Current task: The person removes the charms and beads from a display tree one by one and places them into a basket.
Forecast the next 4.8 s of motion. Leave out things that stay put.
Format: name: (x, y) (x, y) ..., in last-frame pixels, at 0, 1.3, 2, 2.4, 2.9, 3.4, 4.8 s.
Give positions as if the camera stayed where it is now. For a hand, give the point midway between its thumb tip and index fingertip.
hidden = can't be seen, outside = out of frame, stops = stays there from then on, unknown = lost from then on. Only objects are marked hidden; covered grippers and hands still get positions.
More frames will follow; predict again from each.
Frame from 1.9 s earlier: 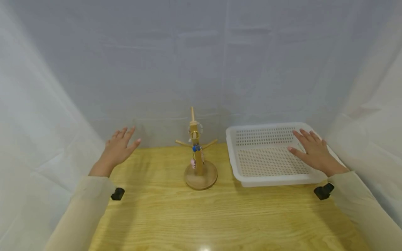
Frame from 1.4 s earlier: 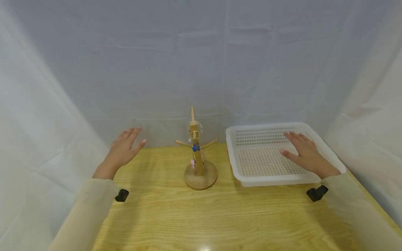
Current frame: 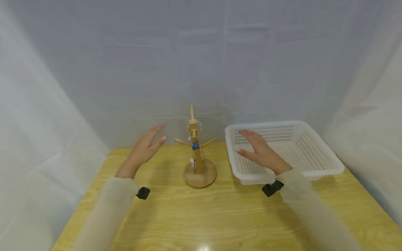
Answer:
pale pink bead bracelet with red charm: (202, 153) (202, 153) (202, 153) (201, 154) (201, 154) (202, 154) (212, 145)
left hand: (162, 130) (177, 135) (180, 139) stops
right hand: (232, 139) (207, 144) (198, 154) (196, 155) (196, 155) (198, 154) (208, 144)

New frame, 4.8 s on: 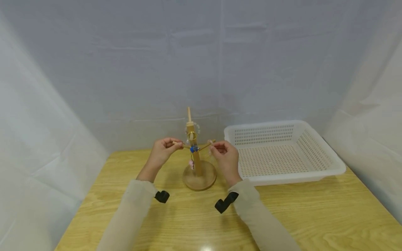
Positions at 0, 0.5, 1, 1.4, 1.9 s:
pale pink bead bracelet with red charm: (211, 147) (215, 145) (222, 145) (228, 146) (240, 150)
right hand: (207, 146) (212, 142) (216, 140) (223, 140) (233, 144)

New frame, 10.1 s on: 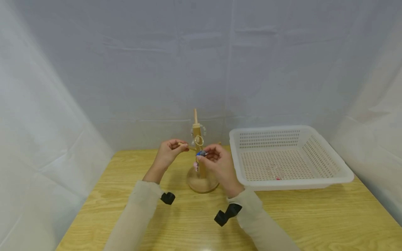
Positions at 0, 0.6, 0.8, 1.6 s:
blue charm keychain: (201, 153) (202, 152) (203, 151) (221, 153)
right hand: (195, 154) (197, 153) (198, 152) (214, 154)

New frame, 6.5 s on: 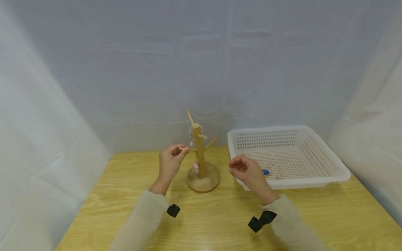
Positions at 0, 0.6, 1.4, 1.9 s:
left hand: (184, 147) (185, 148) (177, 125) (183, 111)
right hand: (223, 166) (206, 175) (198, 173) (195, 172)

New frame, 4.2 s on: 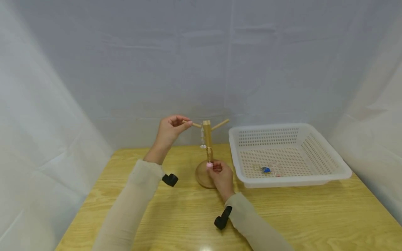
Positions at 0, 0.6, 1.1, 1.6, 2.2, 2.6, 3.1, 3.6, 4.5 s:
pink charm keychain: (210, 165) (213, 164) (211, 163) (212, 161) (214, 159) (218, 159) (218, 157) (222, 156) (244, 152)
right hand: (204, 165) (207, 164) (205, 162) (206, 161) (208, 159) (212, 160) (212, 159) (215, 156) (237, 152)

